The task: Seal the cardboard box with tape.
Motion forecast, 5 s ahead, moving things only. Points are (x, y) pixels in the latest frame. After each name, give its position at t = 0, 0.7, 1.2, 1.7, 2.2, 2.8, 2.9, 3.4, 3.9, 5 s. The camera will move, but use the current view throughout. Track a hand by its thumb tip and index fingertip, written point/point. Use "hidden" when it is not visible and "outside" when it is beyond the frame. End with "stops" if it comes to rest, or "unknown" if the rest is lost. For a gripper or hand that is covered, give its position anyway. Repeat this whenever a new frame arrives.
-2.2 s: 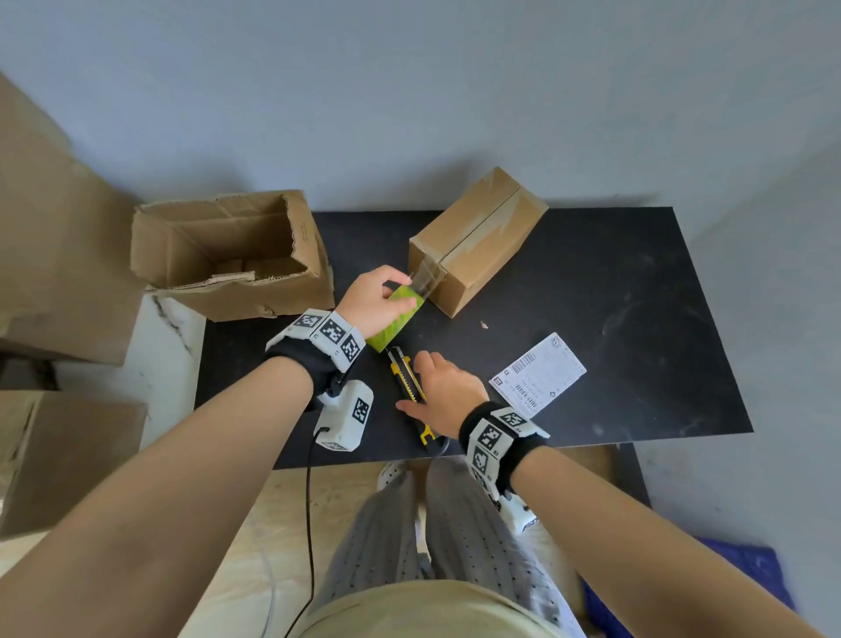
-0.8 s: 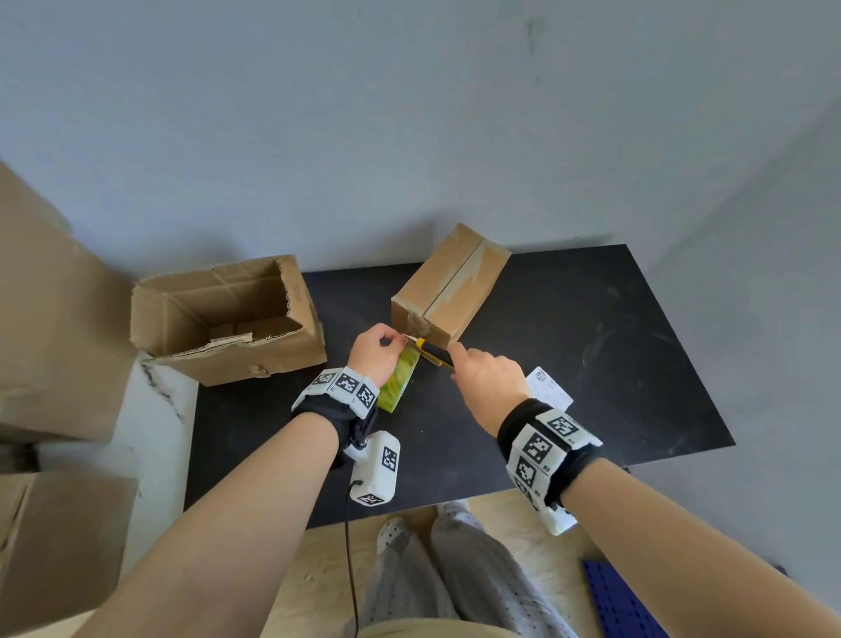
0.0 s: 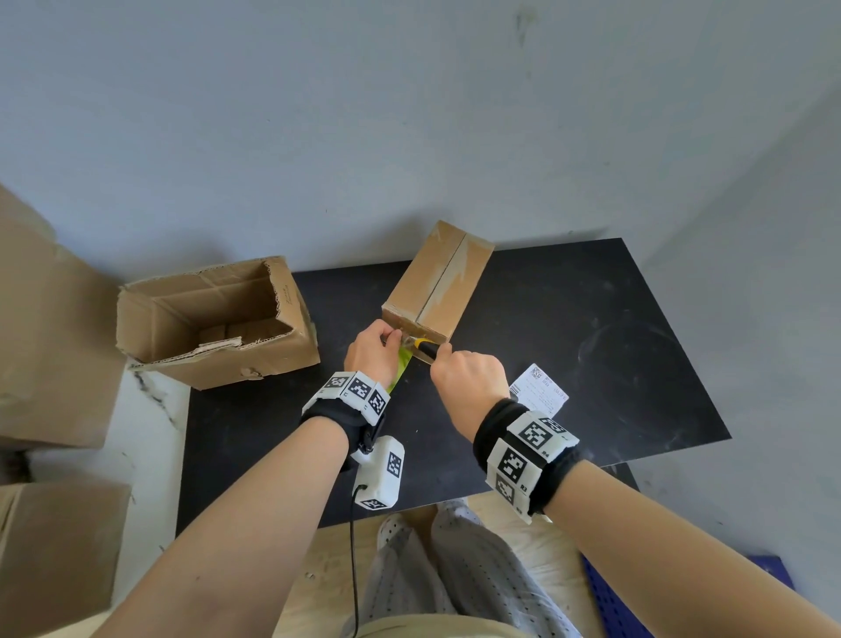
small closed cardboard box: (438, 283) (438, 283) (438, 283) (437, 292) (458, 281) (455, 276) (454, 277) (462, 278) stops
yellow-green tape roll: (399, 366) (383, 388) (376, 395) (363, 398) (402, 378) (416, 379) (417, 379) (417, 360) (429, 350) (393, 334)
yellow and black utility knife: (426, 350) (441, 403) (454, 415) stops
left hand: (394, 328)/(394, 339) (382, 350)/(385, 351) (379, 361)/(382, 355) (367, 368)/(371, 360) (409, 350)/(413, 344) (420, 352)/(425, 346) (422, 352)/(426, 346) (430, 336)/(430, 326) (445, 342)/(444, 349) (419, 310)/(389, 335)
right hand: (466, 382)/(451, 346) (451, 418)/(449, 397) (448, 386)/(447, 363) (435, 338)/(412, 290) (492, 331)/(451, 284) (446, 324)/(442, 297) (447, 327)/(445, 298) (450, 307)/(452, 310) (463, 313)/(464, 324) (493, 311)/(495, 323)

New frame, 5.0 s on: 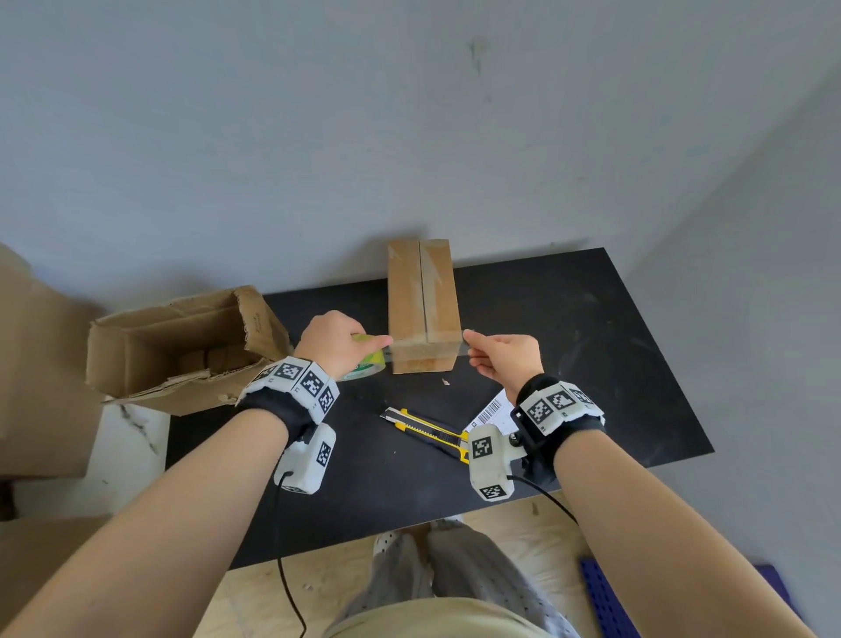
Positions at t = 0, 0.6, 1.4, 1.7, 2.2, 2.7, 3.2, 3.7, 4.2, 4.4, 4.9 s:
yellow-green tape roll: (364, 359) (374, 344) (405, 362) (401, 370) (379, 376) (359, 388) (355, 400) (347, 414) (335, 417) stops
yellow and black utility knife: (428, 433) (428, 433) (428, 433) (428, 433) (428, 433) (428, 433) (418, 431) (438, 393) (430, 407) (411, 387) (402, 386)
left hand: (390, 334)/(360, 360) (394, 334)/(351, 359) (422, 339)/(384, 367) (422, 337)/(388, 366) (399, 355)/(393, 337) (390, 366)/(384, 363) (388, 364)/(385, 363) (384, 354)/(383, 361) (370, 354)/(369, 358) stops
right hand: (464, 333)/(467, 345) (463, 332)/(468, 347) (473, 324)/(498, 342) (468, 329)/(474, 296) (436, 379)/(419, 327) (422, 394)/(421, 379) (436, 449)/(435, 416) (445, 417)/(449, 399) (442, 425)/(448, 409) (420, 414)/(423, 400) (413, 418)/(414, 399)

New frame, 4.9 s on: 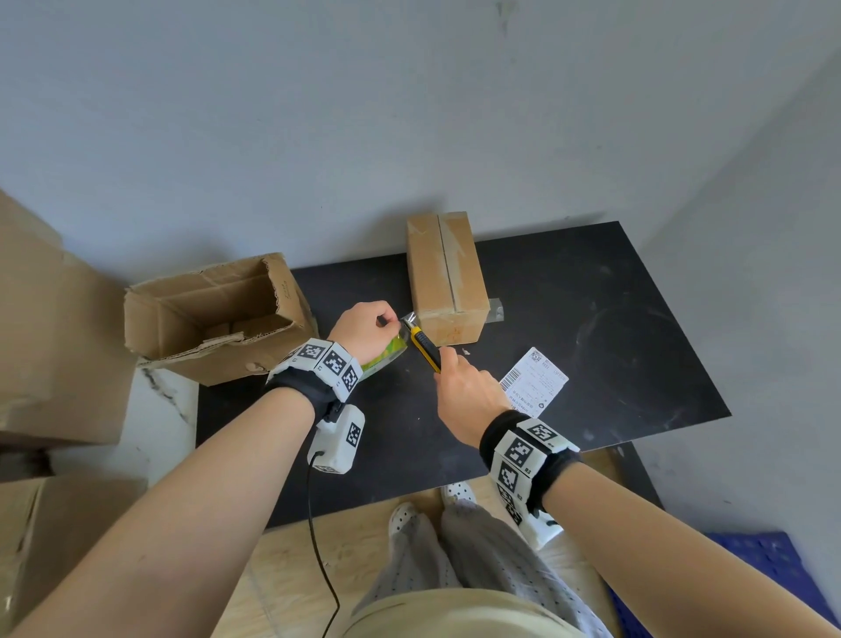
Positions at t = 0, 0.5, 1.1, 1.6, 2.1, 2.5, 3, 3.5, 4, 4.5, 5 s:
yellow-green tape roll: (384, 354) (383, 355) (382, 364) (378, 358) (371, 362) (359, 373) (388, 382) stops
yellow and black utility knife: (427, 350) (435, 363) (434, 385) (454, 395) stops
left hand: (396, 318)/(397, 326) (392, 323)/(392, 330) (390, 347)/(395, 340) (386, 352)/(390, 345) (378, 370)/(367, 366) (392, 393)/(397, 385) (379, 342)/(383, 333) (410, 316)/(409, 311) (409, 321)/(415, 320) (412, 334)/(416, 295) (425, 328)/(419, 294)
right hand: (440, 380)/(439, 363) (464, 400)/(460, 376) (469, 423)/(441, 365) (473, 351)/(453, 294) (475, 347)/(457, 292) (480, 345)/(459, 289) (505, 347)/(495, 289) (497, 361)/(488, 307) (505, 365)/(480, 323) (493, 320)/(476, 289) (478, 325)/(470, 299)

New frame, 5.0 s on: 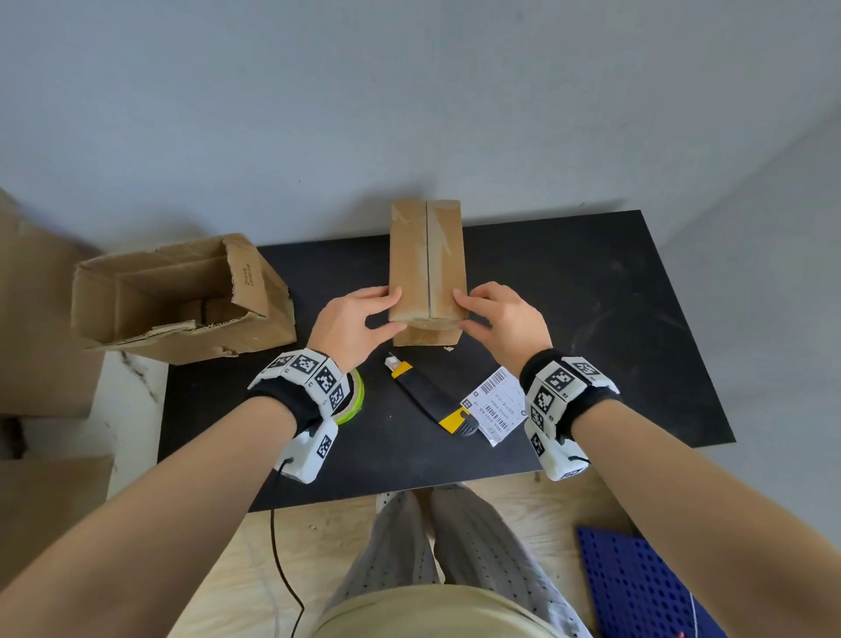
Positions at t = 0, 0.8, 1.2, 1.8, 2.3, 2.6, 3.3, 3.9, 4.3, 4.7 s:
small closed cardboard box: (427, 271) (427, 271) (428, 270) (430, 273) (432, 274) (426, 274) (423, 299) (428, 280) (416, 276) (412, 264)
left hand: (401, 327)/(398, 288) (405, 331)/(399, 292) (416, 327)/(402, 294) (394, 335)/(402, 292) (379, 315)/(435, 287) (364, 307)/(426, 281) (375, 309)/(425, 234) (413, 276)/(380, 244) (367, 297)/(382, 273) (389, 301)/(382, 269)
right hand: (460, 326)/(454, 297) (458, 327)/(456, 297) (431, 340)/(462, 320) (486, 320)/(460, 286) (407, 322)/(474, 286) (403, 325)/(474, 284) (464, 350)/(512, 290) (447, 343)/(447, 309) (437, 328)/(450, 276) (453, 307)/(446, 257)

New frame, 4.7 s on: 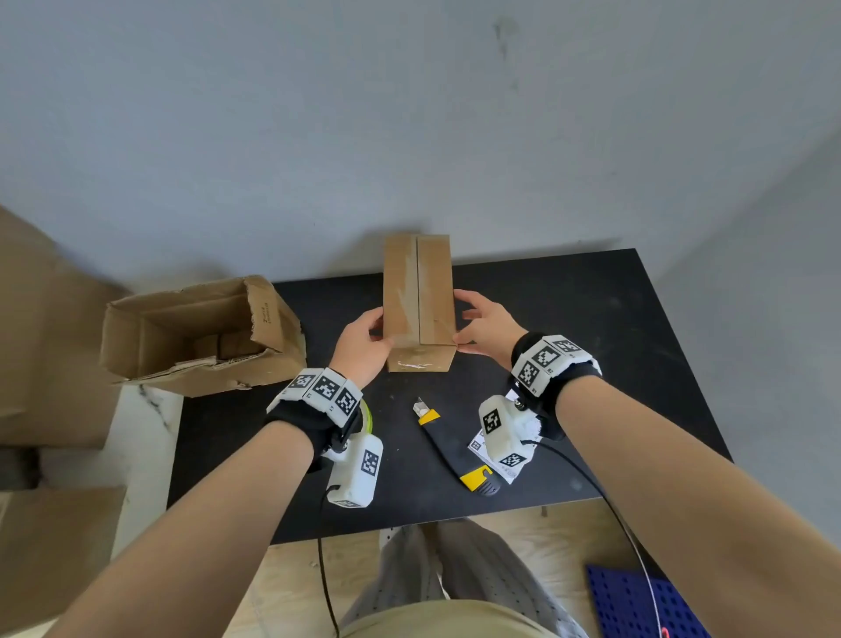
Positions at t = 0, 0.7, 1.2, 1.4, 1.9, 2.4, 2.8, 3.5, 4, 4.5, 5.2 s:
yellow-green tape roll: (363, 418) (311, 438) (289, 430) (284, 419) (283, 392) (262, 435) (282, 463) (313, 425) (338, 413) (330, 388) (351, 348)
left hand: (397, 335)/(390, 305) (342, 455)/(345, 439) (335, 426)/(339, 410) (338, 411)/(341, 395) (347, 396)/(347, 390) (332, 382)/(328, 372) (343, 379)/(341, 380) (361, 393)/(362, 382) (366, 366)/(353, 382) (364, 350)/(349, 365) (377, 325)/(356, 337)
right hand: (457, 342)/(451, 294) (389, 425)/(374, 410) (368, 410)/(358, 394) (365, 390)/(360, 380) (376, 348)/(370, 351) (366, 343)/(363, 347) (372, 349)/(381, 351) (394, 367)/(394, 358) (409, 350)/(409, 351) (465, 331)/(460, 329) (459, 334)/(461, 336)

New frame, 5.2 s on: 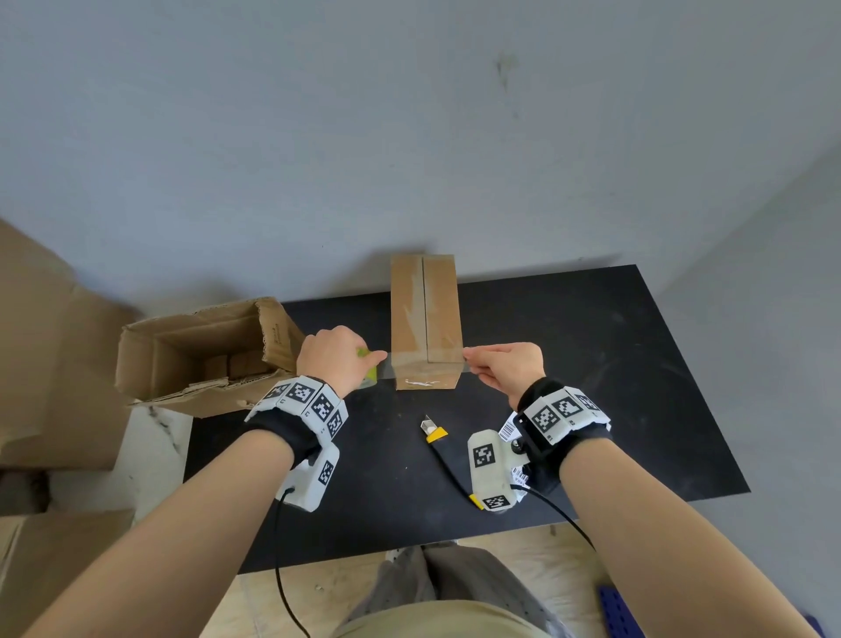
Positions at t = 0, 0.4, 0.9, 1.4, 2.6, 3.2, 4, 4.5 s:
yellow-green tape roll: (364, 368) (376, 370) (401, 372) (397, 373) (386, 388) (378, 390) (378, 390) (388, 384)
yellow and black utility knife: (453, 460) (453, 460) (453, 460) (453, 460) (451, 460) (444, 448) (419, 425) (424, 428)
left hand: (385, 344)/(364, 355) (409, 351)/(359, 372) (434, 346)/(386, 369) (398, 357)/(401, 370) (396, 361)/(395, 359) (392, 360)/(391, 362) stops
right hand: (466, 352)/(468, 353) (460, 348)/(468, 352) (489, 331)/(533, 321) (489, 367)/(463, 318) (439, 479)/(464, 438) (440, 459)/(449, 437) (422, 416)/(410, 405) (420, 419)/(413, 428)

